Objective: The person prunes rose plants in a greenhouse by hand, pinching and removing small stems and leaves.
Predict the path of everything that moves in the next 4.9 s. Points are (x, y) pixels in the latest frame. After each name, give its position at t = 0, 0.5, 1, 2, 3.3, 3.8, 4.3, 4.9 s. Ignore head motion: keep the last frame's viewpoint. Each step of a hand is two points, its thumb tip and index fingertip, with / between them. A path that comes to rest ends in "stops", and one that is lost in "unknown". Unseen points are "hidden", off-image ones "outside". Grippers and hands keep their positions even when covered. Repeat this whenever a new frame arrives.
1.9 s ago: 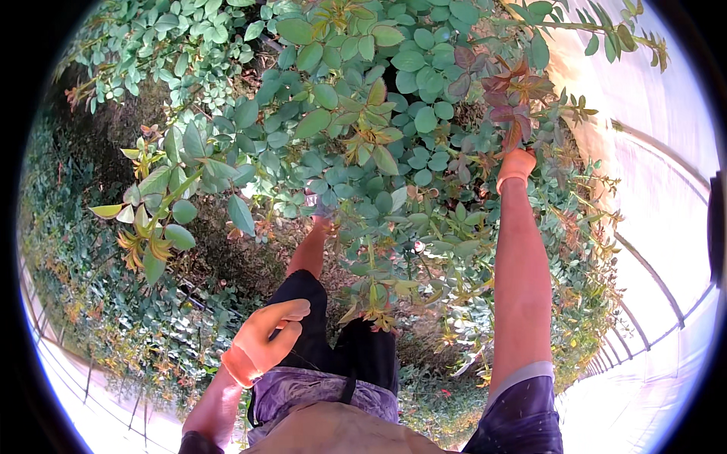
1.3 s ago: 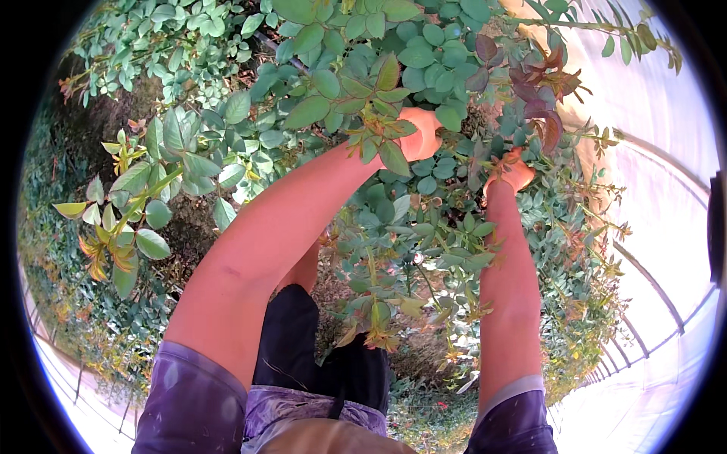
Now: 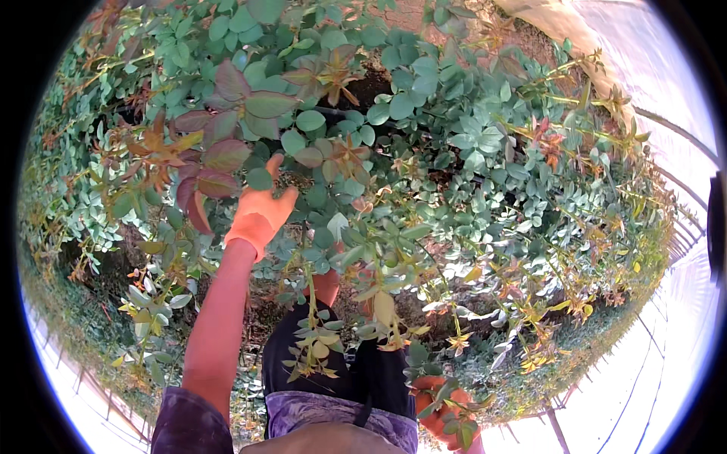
left hand: (292, 187)/(278, 161) (235, 328)/(220, 308) (318, 297)/(306, 279) (309, 280)/(306, 264) (300, 236)/(293, 227) (285, 300)/(273, 289) (222, 253)/(227, 240) (218, 233)/(226, 231)
right hand: (417, 402)/(418, 395) (441, 367)/(454, 348) (427, 344)/(428, 333) (358, 188)/(350, 170) (338, 359)/(329, 341) (267, 280)/(260, 262) (301, 239)/(301, 229) (237, 203)/(236, 185)

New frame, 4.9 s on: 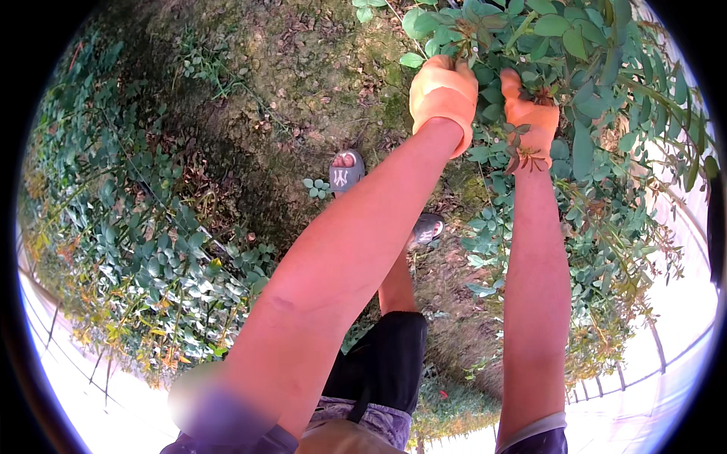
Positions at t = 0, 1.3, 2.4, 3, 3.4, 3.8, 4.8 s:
left hand: (463, 68)/(457, 77) (472, 64)/(463, 75) (358, 96)/(357, 96) (331, 76)/(338, 75) (297, 118)/(307, 119) (318, 114)/(327, 104) outside
right hand: (511, 81)/(518, 72) (495, 118)/(502, 88) (506, 102)/(503, 99) (479, 224)/(504, 200) (577, 98)/(564, 100) (558, 140)/(546, 127) (475, 222)/(466, 211)

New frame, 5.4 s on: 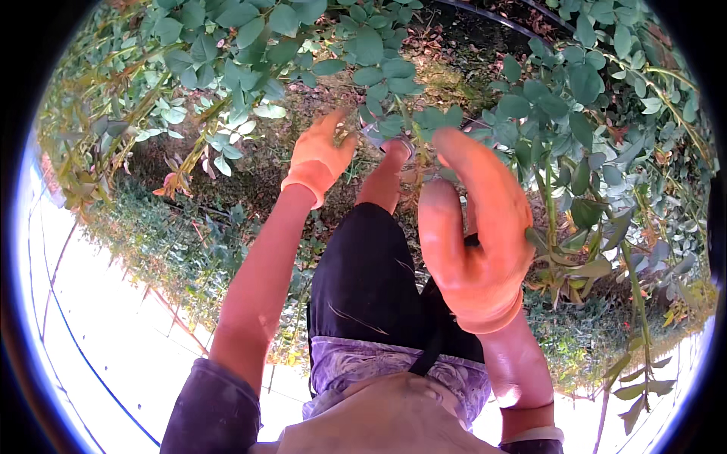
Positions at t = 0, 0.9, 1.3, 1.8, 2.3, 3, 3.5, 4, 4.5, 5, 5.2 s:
left hand: (349, 133)/(347, 112) (348, 162)/(348, 148) (365, 167)/(366, 153) (327, 159)/(324, 148) (232, 145)/(248, 142) (263, 106)/(275, 99) (255, 45)/(256, 36) (254, 42)/(256, 40) (171, 35)/(193, 28) (221, 1)/(219, 9) (215, 23)/(213, 7)
right hand: (434, 182)/(440, 151) (337, 22)/(342, 15) (309, 27)/(311, 8) (331, 95)/(335, 95) (343, 167)/(350, 155) (360, 173)/(362, 166) (381, 188)/(386, 192) (367, 198)/(372, 192) (381, 202)/(386, 193) (413, 181)/(414, 170) (402, 189)/(406, 175)

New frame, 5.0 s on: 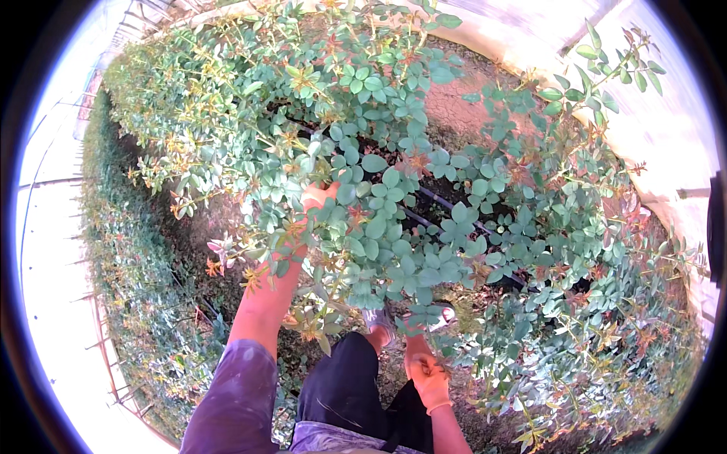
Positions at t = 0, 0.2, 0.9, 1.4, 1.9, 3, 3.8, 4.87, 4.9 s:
left hand: (340, 186)/(331, 187) (335, 210)/(337, 192) (303, 131)/(306, 123) (335, 113)/(339, 106) (304, 127)/(310, 128) (341, 145)/(350, 142) (300, 157)/(302, 150) (282, 229)/(293, 214) (279, 232)/(290, 217)
right hand: (415, 364)/(416, 359) (408, 368)/(410, 360) (377, 364)/(382, 357) (405, 338)/(413, 322) (387, 126)/(392, 121) (396, 143)/(392, 137) (370, 111)/(378, 96) stops

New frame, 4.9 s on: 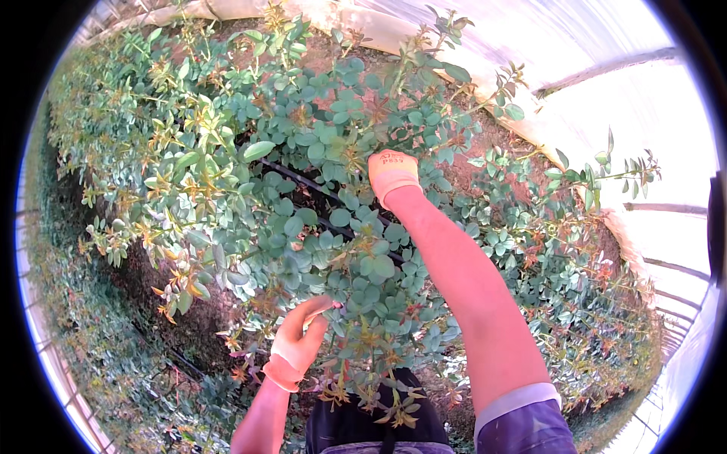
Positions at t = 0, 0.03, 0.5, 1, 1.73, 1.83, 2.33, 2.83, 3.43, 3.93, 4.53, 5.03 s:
left hand: (322, 322)/(325, 301) (318, 325)/(322, 304) (304, 355)/(310, 338) (288, 368)/(296, 351) (249, 391)/(256, 381) (247, 390)/(255, 380) (239, 390)/(246, 380) (218, 398)/(225, 386) (260, 439)/(266, 430) (250, 435)/(254, 422) (217, 404)/(220, 400) (211, 393)/(211, 386)
right hand: (385, 166)/(385, 151) (380, 166)/(382, 150) (408, 113)/(413, 110) (395, 130)/(407, 122) (397, 133)/(412, 126) (423, 105)/(443, 107) (401, 162)/(398, 155) (483, 174)/(498, 168) (502, 155)/(492, 154) (463, 192)/(462, 195) (493, 360)/(497, 349) (503, 344)/(505, 330)

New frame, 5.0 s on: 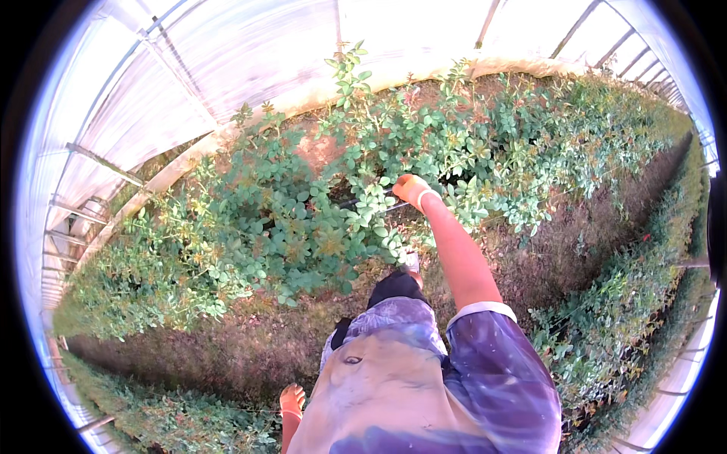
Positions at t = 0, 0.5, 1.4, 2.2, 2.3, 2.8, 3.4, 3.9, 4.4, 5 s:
left hand: (294, 384)/(294, 382) (338, 398)/(341, 401) (389, 419)/(386, 413) (378, 393)/(380, 393) (374, 389)/(377, 389) (367, 379)/(369, 378) (388, 384)/(391, 383) (384, 396)/(387, 394) (355, 391)/(358, 389) (405, 376)/(409, 375)
right hand: (395, 188)/(398, 183) (371, 165)/(378, 163) (369, 166)/(370, 163) (388, 144)/(388, 147) (391, 147)/(390, 151) (356, 138)/(365, 131) (377, 135)/(373, 142) (378, 132)/(378, 138) (364, 139)/(368, 135) (333, 124)/(336, 118)

